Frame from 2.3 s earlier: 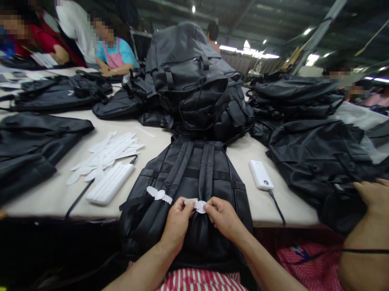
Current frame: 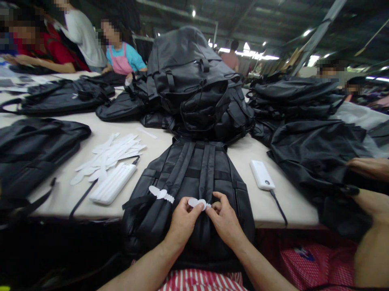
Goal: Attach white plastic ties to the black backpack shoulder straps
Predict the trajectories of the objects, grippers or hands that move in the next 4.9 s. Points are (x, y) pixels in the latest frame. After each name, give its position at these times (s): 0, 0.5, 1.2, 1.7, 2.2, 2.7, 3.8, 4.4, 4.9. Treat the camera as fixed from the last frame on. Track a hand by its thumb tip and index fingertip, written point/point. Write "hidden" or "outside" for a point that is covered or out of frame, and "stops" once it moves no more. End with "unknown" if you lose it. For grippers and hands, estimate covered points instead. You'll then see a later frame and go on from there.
black backpack: (188, 200) (188, 200) (188, 200) (188, 200) (188, 200) (188, 200) (190, 195) (188, 186) (187, 180)
white plastic tie: (200, 204) (202, 203) (202, 206) (203, 206) (207, 205) (205, 206) (197, 158) stops
left hand: (202, 202)/(198, 201) (203, 203)/(202, 198) (209, 218)/(204, 203) (209, 205)/(208, 206) (212, 203)/(208, 206) (208, 206)/(207, 206) (127, 212)/(125, 203) unknown
right hand: (209, 206)/(213, 194) (213, 204)/(215, 195) (216, 204)/(218, 195) (216, 204)/(219, 194) (219, 196)/(219, 195) (213, 216)/(213, 195) unknown

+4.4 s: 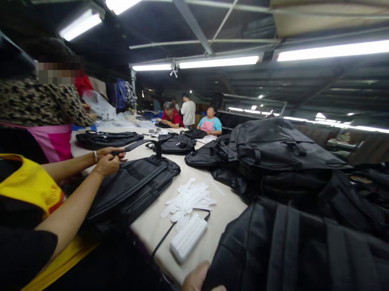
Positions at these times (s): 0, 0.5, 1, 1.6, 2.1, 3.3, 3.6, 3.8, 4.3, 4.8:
black backpack: outside outside outside outside outside (296, 283) (289, 270) (289, 273) (298, 276) (295, 272)

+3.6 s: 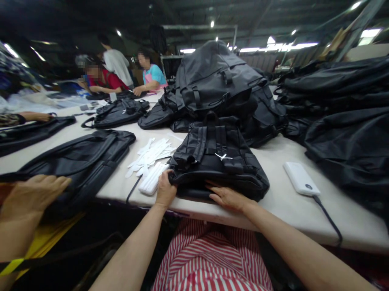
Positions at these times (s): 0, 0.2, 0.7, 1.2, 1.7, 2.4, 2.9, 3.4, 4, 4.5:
black backpack: (216, 162) (215, 163) (217, 161) (218, 160) (219, 162) (219, 173) (217, 169) (216, 169) (214, 165) (213, 166)
left hand: (174, 181)/(172, 171) (180, 187)/(176, 174) (218, 178)/(221, 173) (217, 187)/(221, 177) (214, 185)/(219, 175) (210, 196)/(216, 190) (223, 217)/(224, 210) (218, 220)/(222, 211) (219, 196)/(228, 191) (222, 203)/(228, 195)
right hand: (210, 196)/(203, 187) (217, 199)/(210, 188) (237, 204)/(232, 191) (233, 192)/(234, 191) (243, 200)/(235, 195) (233, 224)/(235, 216) (235, 199)/(228, 192) (225, 178)/(224, 173) (226, 173)/(224, 167) (250, 206)/(242, 200)

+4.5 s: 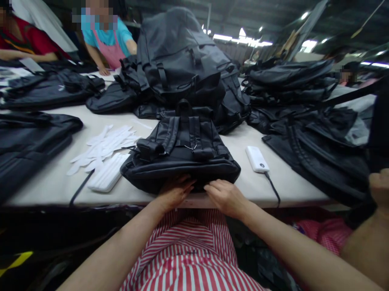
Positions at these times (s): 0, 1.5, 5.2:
black backpack: (181, 154) (187, 169) (41, 78)
black backpack: (179, 53) (179, 53) (175, 75)
left hand: (190, 189)/(196, 181) (180, 207)/(191, 195) unknown
right hand: (215, 188)/(209, 183) (224, 218)/(219, 217) (203, 48)/(203, 53)

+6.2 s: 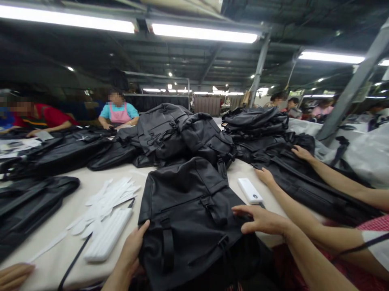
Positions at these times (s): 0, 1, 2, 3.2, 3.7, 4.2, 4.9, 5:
black backpack: (198, 222) (190, 219) (193, 221) (192, 239) (171, 188) (187, 209) (194, 214) (197, 216)
left hand: (154, 222)/(156, 222) (144, 219)/(149, 227) (181, 164)/(172, 164) (159, 197)/(151, 200) (110, 197)/(105, 191) (160, 289)/(168, 261) (148, 237)/(154, 229) (145, 247)/(153, 234)
right hand: (243, 230)/(232, 209) (207, 176)/(215, 171) (218, 175)/(221, 173) (227, 193)/(230, 191) (224, 123)/(219, 126) (162, 156)/(158, 155) (232, 185)/(231, 182) (234, 185)/(233, 180)

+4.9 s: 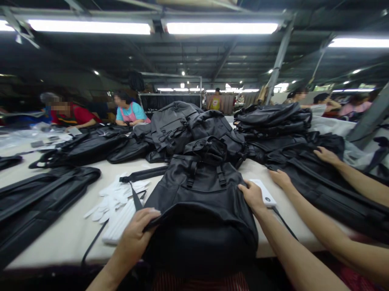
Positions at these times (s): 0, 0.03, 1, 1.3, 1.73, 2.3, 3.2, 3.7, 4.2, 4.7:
black backpack: (201, 210) (203, 212) (202, 236) (201, 232) (203, 227) (202, 225) (202, 229) (206, 223) (205, 231) (200, 226)
left hand: (156, 227)/(162, 220) (153, 236)/(161, 225) (187, 200)/(190, 194) (189, 199)/(191, 197) (191, 197)/(191, 195) (196, 194)/(196, 195) (194, 197)/(191, 203) (197, 199)/(197, 197) (200, 193)/(199, 192) (225, 197)/(228, 195)
right hand: (242, 185)/(241, 182) (244, 185)/(243, 180) (196, 211)/(194, 208) (195, 209)/(193, 207) (195, 188)/(195, 189) (195, 184)/(195, 188) (192, 208)/(190, 207) (177, 268)/(168, 275) (246, 198)/(242, 197) (228, 188)/(229, 190)

